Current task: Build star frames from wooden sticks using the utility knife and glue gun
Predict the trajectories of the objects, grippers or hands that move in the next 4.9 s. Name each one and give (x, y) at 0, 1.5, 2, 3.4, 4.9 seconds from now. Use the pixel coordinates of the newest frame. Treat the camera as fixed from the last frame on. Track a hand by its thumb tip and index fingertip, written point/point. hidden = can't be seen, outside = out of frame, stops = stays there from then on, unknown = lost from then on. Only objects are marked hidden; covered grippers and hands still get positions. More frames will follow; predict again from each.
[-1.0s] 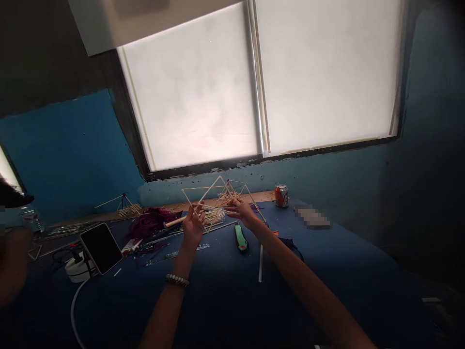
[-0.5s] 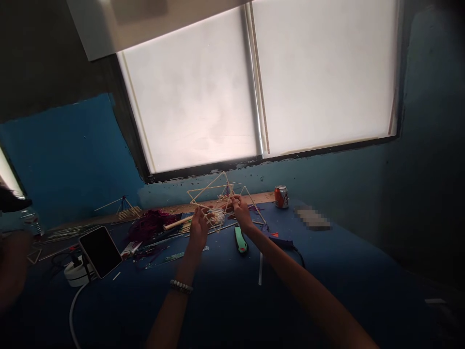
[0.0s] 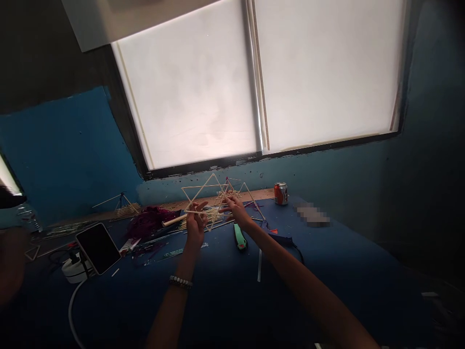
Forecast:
wooden stick star frame: (210, 201) (204, 208) (202, 218) (203, 213) (192, 233)
left hand: (195, 203)/(198, 206) (195, 210)/(186, 205) (186, 208)/(184, 201) (178, 206)/(185, 198) (186, 212)/(194, 212)
right hand: (226, 198)/(224, 200) (220, 205)/(219, 206) (216, 211)/(219, 216) (218, 198)/(218, 198) (216, 220)/(212, 229)

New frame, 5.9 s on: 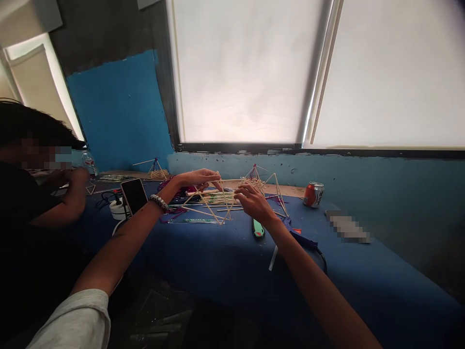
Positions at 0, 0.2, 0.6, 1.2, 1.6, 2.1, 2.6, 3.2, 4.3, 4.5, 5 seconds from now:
wooden stick star frame: (217, 198) (221, 193) (225, 191) (236, 191) (230, 193) (233, 196) (219, 193) (218, 194) (220, 193) (219, 193) (231, 184)
left hand: (214, 167)/(217, 174) (219, 177)/(220, 181) (215, 172)/(223, 177) (223, 202)/(224, 203) (222, 206)/(222, 205) (222, 209)/(220, 209) (203, 194)/(206, 200) (209, 196)/(211, 201) (209, 197)/(211, 205) (208, 196)/(209, 206) (221, 179)/(220, 186)
right hand: (241, 196)/(233, 199) (244, 189)/(239, 182) (243, 185)/(238, 192) (258, 182)/(251, 185) (247, 189)/(243, 192) (249, 189)/(246, 191) (237, 193)/(236, 195) (230, 194)/(231, 197) (233, 192)/(231, 204) (235, 190)/(233, 198) (246, 190)/(244, 193)

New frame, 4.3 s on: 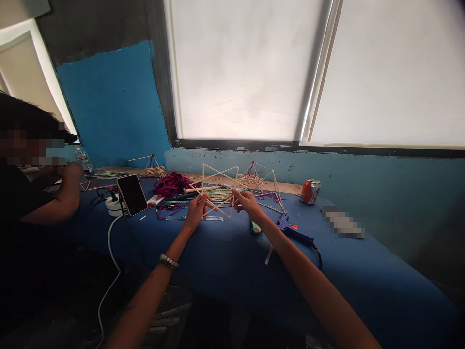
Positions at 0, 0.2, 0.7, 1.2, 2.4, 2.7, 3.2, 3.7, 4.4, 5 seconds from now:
wooden stick star frame: (218, 190) (217, 190) (229, 181) (231, 183) (227, 197) (228, 192) (232, 184) (228, 187) stops
left hand: (208, 193)/(210, 202) (206, 193)/(208, 203) (219, 176)/(218, 183) (219, 181)/(221, 181) (216, 186)/(220, 187) (214, 182)/(218, 182) (217, 181)/(225, 187) (218, 185)/(221, 185) (217, 184)/(218, 175) (217, 184)/(218, 177)
right hand: (231, 189)/(229, 201) (233, 187)/(232, 195) (245, 187)/(243, 190) (248, 184)/(246, 189) (236, 193)/(238, 194) (237, 189)/(238, 192) (242, 183)/(243, 187) (241, 184)/(243, 191) (243, 184)/(242, 196) (242, 185)/(242, 195)

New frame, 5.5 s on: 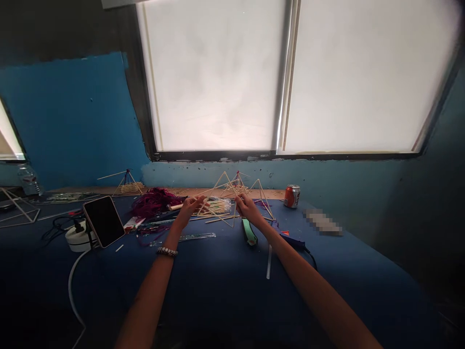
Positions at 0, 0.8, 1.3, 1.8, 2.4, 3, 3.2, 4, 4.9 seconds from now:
wooden stick star frame: (219, 200) (224, 193) (219, 192) (215, 195) (219, 195) (220, 199) (221, 196) (228, 192) (224, 179)
left hand: (204, 196)/(206, 205) (208, 196)/(218, 197) (209, 193)/(213, 192) (212, 197)/(215, 195) (212, 198)/(215, 196) (214, 201)/(217, 200) (211, 198)/(214, 198) (216, 190)/(213, 190) (205, 190)/(207, 191)
right hand: (235, 196)/(236, 202) (244, 193)/(240, 194) (238, 195)/(238, 193) (228, 199)/(228, 201) (228, 199)/(231, 199) (234, 197)/(233, 204) (235, 195)/(234, 202) (233, 194)/(232, 199) (229, 183)/(229, 190)

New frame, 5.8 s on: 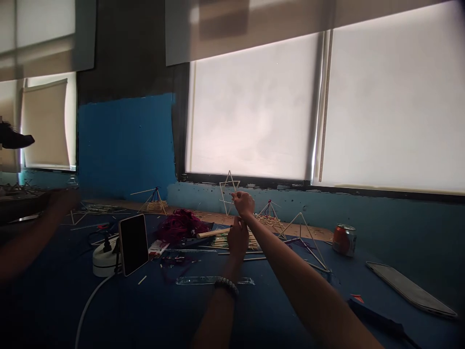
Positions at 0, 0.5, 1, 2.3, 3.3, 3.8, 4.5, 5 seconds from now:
wooden stick star frame: (230, 194) (230, 194) (235, 190) (274, 224) stops
right hand: (232, 193)/(232, 201) (232, 193)/(231, 200) (238, 188)/(237, 196) (294, 227)/(288, 233) (289, 226)/(289, 236) stops

